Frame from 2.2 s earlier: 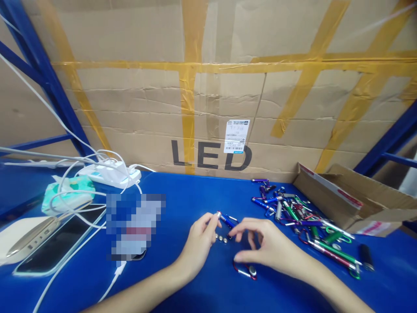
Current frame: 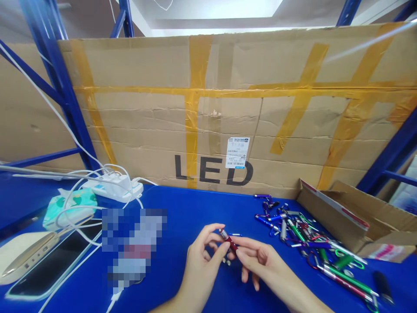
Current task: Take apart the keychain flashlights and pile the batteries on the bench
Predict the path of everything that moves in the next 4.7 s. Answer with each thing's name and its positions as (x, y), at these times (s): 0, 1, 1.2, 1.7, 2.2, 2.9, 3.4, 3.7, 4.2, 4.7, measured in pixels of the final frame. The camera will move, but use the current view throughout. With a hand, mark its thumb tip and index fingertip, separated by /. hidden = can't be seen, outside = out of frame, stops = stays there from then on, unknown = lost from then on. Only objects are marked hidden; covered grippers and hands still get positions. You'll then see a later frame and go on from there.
red flashlight body: (229, 241) (233, 244) (233, 244) (231, 247) (229, 246) (243, 237) (244, 234) (244, 235) (241, 236) (239, 238)
left hand: (228, 240)/(225, 229) (223, 246)/(225, 241) (222, 247)/(226, 243) (223, 252)/(225, 248) (222, 250)/(225, 249) (217, 247)/(224, 246) (224, 247)/(231, 241) (224, 248)/(230, 244) (219, 245)/(226, 248) (215, 244)/(223, 244)
right hand: (234, 249)/(223, 238) (233, 246)/(232, 242) (234, 245)/(232, 242) (233, 245)/(231, 243) (236, 241)/(234, 238) (248, 223)/(242, 230) (245, 225)/(243, 234) (245, 225)/(243, 234) (244, 227)/(239, 233) (241, 229)/(235, 233)

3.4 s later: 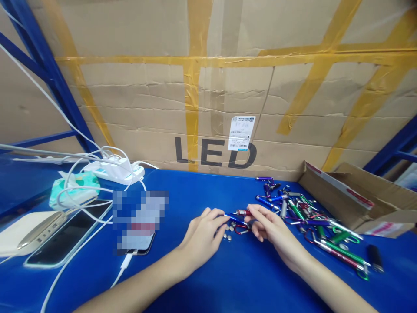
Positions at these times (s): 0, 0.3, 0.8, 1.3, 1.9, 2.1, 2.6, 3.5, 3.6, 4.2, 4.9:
red flashlight body: (246, 212) (247, 213) (243, 213) (241, 215) (240, 218) (240, 219) (239, 218) (244, 212) stops
blue keychain flashlight: (264, 201) (264, 201) (264, 201) (264, 201) (264, 201) (264, 201) (264, 201) (264, 201) (264, 201) (264, 202) (244, 208)
left hand: (225, 224)/(232, 219) (225, 225)/(231, 222) (221, 223)/(226, 225) (216, 222)/(224, 222) (213, 222)/(223, 222) (212, 222)/(223, 221) (213, 221)/(223, 221) (220, 214)/(227, 214) (219, 214)/(225, 215) (220, 216)/(225, 218) (229, 213)/(224, 199)
right hand: (247, 204)/(244, 213) (247, 205)/(244, 213) (245, 206)/(240, 212) (242, 209)/(237, 212) (239, 215)/(234, 213) (237, 220)/(233, 214) (239, 218)/(232, 213) (252, 211)/(246, 202) (269, 200)/(264, 192) (270, 208)/(266, 200) (254, 210)/(249, 208)

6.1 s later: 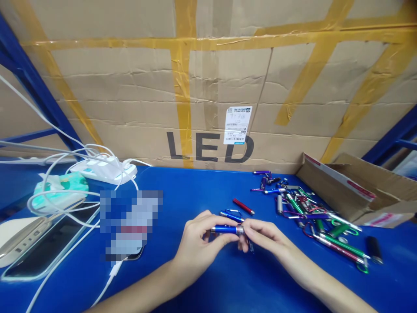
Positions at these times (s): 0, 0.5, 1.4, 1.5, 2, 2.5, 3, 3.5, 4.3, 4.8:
red carabiner with end cap: (239, 227) (239, 227) (239, 227) (239, 227) (239, 227) (239, 227) (239, 227) (243, 216) stops
blue keychain flashlight: (227, 230) (235, 234) (228, 257) (227, 258) (228, 252) (225, 249) (227, 248) (226, 240) (232, 231) (228, 225)
blue carabiner clip: (250, 243) (256, 230) (248, 244) (249, 248) (248, 244) (237, 254) (236, 261) (239, 248) (237, 230) (233, 229)
left hand: (237, 234)/(238, 226) (234, 235)/(236, 228) (236, 269)/(229, 272) (237, 272)/(222, 271) (221, 261)/(217, 268) (218, 249)/(217, 263) (223, 250)/(224, 249) (224, 240)/(230, 238) (231, 229)/(235, 239) (229, 222)/(229, 242)
right hand: (241, 226)/(244, 248) (245, 224)/(257, 240) (228, 241)/(255, 257) (228, 246)/(258, 258) (234, 248)/(252, 257) (239, 255)/(233, 250) (245, 231)/(239, 215) (248, 214)/(249, 214) (238, 247)/(231, 227) (239, 246)/(238, 237)

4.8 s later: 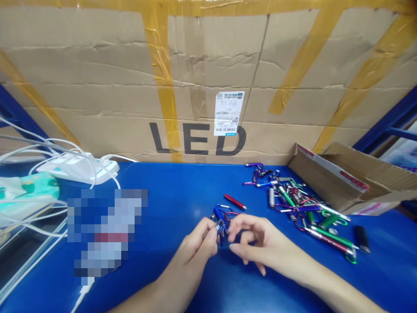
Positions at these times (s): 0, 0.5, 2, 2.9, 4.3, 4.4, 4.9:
blue keychain flashlight: (215, 230) (219, 238) (221, 246) (221, 239) hidden hidden (223, 237)
left hand: (217, 226)/(216, 248) (222, 230)/(224, 252) (217, 240)/(224, 238) (220, 240)/(222, 237) (217, 246)/(230, 232) (217, 245)/(230, 233) (219, 243)/(228, 224)
right hand: (227, 252)/(227, 240) (229, 249)/(229, 242) (229, 243)/(219, 239) (229, 241)/(228, 242) (224, 255)/(220, 254) (223, 256)/(220, 249) (230, 241)/(215, 226)

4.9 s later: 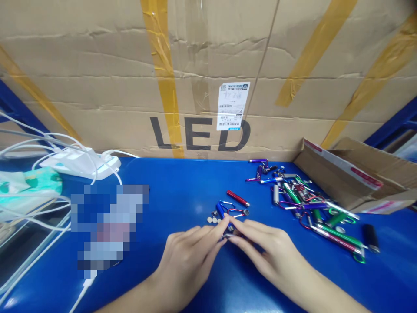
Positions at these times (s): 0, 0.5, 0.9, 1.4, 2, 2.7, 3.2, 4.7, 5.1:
blue keychain flashlight: (225, 235) (223, 235) (222, 233) (217, 241) (220, 244) (220, 242) (219, 237) (212, 240) (213, 239)
blue carabiner clip: hidden hidden (232, 229) (224, 233) (225, 235) (225, 233) (226, 226) hidden hidden
left hand: (222, 240)/(232, 221) (220, 240)/(233, 225) (219, 236)/(229, 213) (227, 240)/(229, 248) (225, 245)/(228, 246) (225, 243)/(231, 240) (224, 242)/(230, 218) (226, 237)/(236, 228) (224, 237)/(236, 231)
right hand: (233, 239)/(217, 223) (229, 236)/(219, 240) (233, 235)/(222, 219) (233, 241)/(216, 215) (232, 241)/(213, 228) (239, 239)/(216, 228) (228, 230)/(220, 238) (226, 243)/(210, 218) (227, 244)/(209, 225)

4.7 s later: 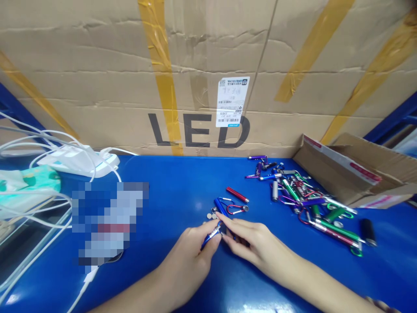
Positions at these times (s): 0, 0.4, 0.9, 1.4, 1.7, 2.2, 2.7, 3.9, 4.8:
blue keychain flashlight: (212, 236) (213, 234) (213, 227) (216, 229) (217, 230) (218, 230) (215, 234) (211, 221) (253, 268)
blue carabiner clip: hidden hidden hidden (225, 223) (225, 222) (226, 221) (227, 217) (236, 198) (239, 199)
left hand: (225, 233)/(235, 223) (224, 233)/(235, 226) (221, 227)/(233, 215) (215, 233)/(226, 219) (216, 236)/(226, 223) (218, 237)/(227, 224) (227, 233)/(232, 231) (217, 222)/(224, 211) (249, 263)/(229, 291)
right hand: (225, 238)/(210, 214) (227, 239)/(209, 221) (228, 230)/(214, 212) (228, 235)/(221, 234) (227, 235)/(224, 241) (231, 234)/(222, 232) (231, 228)/(222, 219) (245, 201)/(237, 199) (258, 232)/(275, 269)

